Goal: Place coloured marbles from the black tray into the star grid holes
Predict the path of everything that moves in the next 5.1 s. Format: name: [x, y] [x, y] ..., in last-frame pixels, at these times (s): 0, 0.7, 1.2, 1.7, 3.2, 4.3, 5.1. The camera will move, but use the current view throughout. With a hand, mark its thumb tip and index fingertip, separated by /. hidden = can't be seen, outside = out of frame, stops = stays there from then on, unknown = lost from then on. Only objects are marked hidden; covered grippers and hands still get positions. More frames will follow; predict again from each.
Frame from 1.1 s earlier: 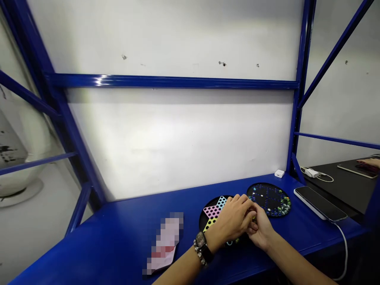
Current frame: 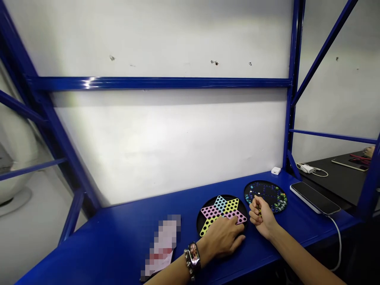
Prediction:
left hand: [245, 237]/[239, 235] [237, 224]/[228, 237] [250, 219]/[247, 224] [213, 219]/[215, 221] [221, 235]/[218, 228] [222, 246]/[214, 257] [239, 231]/[238, 227]
right hand: [253, 194]/[256, 206] [249, 196]/[253, 208] [242, 210]/[244, 222] [255, 191]/[262, 198] [253, 202]/[255, 205] [253, 205]/[255, 207] [234, 212]/[233, 226]

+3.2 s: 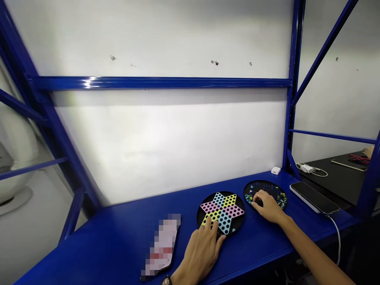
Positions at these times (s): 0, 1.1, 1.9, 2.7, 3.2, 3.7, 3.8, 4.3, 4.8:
star-shaped Chinese checkers board: [221, 213] [217, 223] stops
handful of red marbles: hidden hidden hidden [248, 228] [246, 233] [243, 233] [243, 233] [247, 229] [241, 237]
left hand: [221, 234]/[218, 228] [222, 245]/[214, 256] [239, 230]/[238, 226] [226, 251]/[222, 253] [225, 247]/[218, 253] [239, 226]/[236, 235] [227, 226]/[227, 235] [226, 246]/[225, 252] [228, 230]/[231, 229]
right hand: [253, 202]/[255, 204] [253, 204]/[255, 207] [234, 212]/[233, 225] [243, 203]/[242, 216] [237, 210]/[237, 223] unknown

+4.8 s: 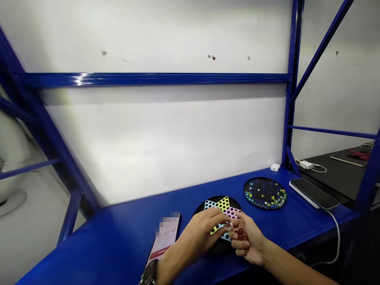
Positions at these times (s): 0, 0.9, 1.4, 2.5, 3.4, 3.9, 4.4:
star-shaped Chinese checkers board: [217, 222] [221, 215] [219, 207] stops
handful of red marbles: [241, 234] [255, 205] [262, 192] stops
left hand: [228, 228]/[231, 227] [220, 248]/[224, 212] [225, 235]/[228, 212] [226, 234]/[230, 212] [223, 235]/[231, 217] [223, 231]/[231, 218] [223, 231]/[231, 218]
right hand: [234, 211]/[234, 228] [255, 188]/[257, 190] [224, 232]/[220, 212] [228, 233]/[221, 213] [270, 196]/[270, 200] [269, 187]/[270, 190] unknown

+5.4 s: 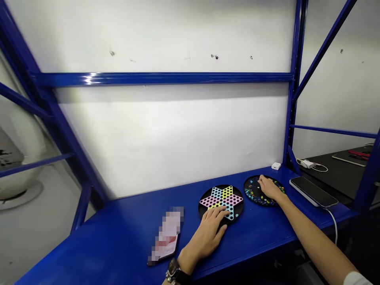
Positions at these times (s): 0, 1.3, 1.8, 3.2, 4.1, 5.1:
right hand: [260, 179]/[259, 182] [252, 192]/[254, 197] [249, 191]/[253, 194] [234, 189]/[236, 191] unknown

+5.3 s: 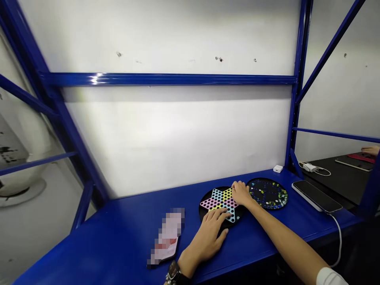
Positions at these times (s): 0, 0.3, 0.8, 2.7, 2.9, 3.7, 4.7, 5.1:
right hand: [235, 189]/[232, 191] [244, 179]/[242, 182] [257, 185]/[258, 187] [246, 188]/[246, 189] unknown

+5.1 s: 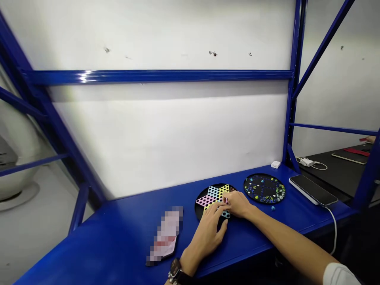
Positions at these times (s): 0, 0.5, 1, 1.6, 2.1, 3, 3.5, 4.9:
light blue marble: [273, 208] [256, 207] [238, 206] [235, 204] stops
left hand: [225, 221]/[232, 207] [225, 222]/[232, 211] [225, 222]/[232, 211] [225, 224]/[232, 213] stops
right hand: [226, 201]/[225, 202] [264, 195]/[266, 194] [241, 206]/[241, 209] [253, 180]/[250, 178] [247, 180]/[245, 180] [262, 178]/[258, 177] [247, 188]/[245, 189] [256, 186]/[254, 186]

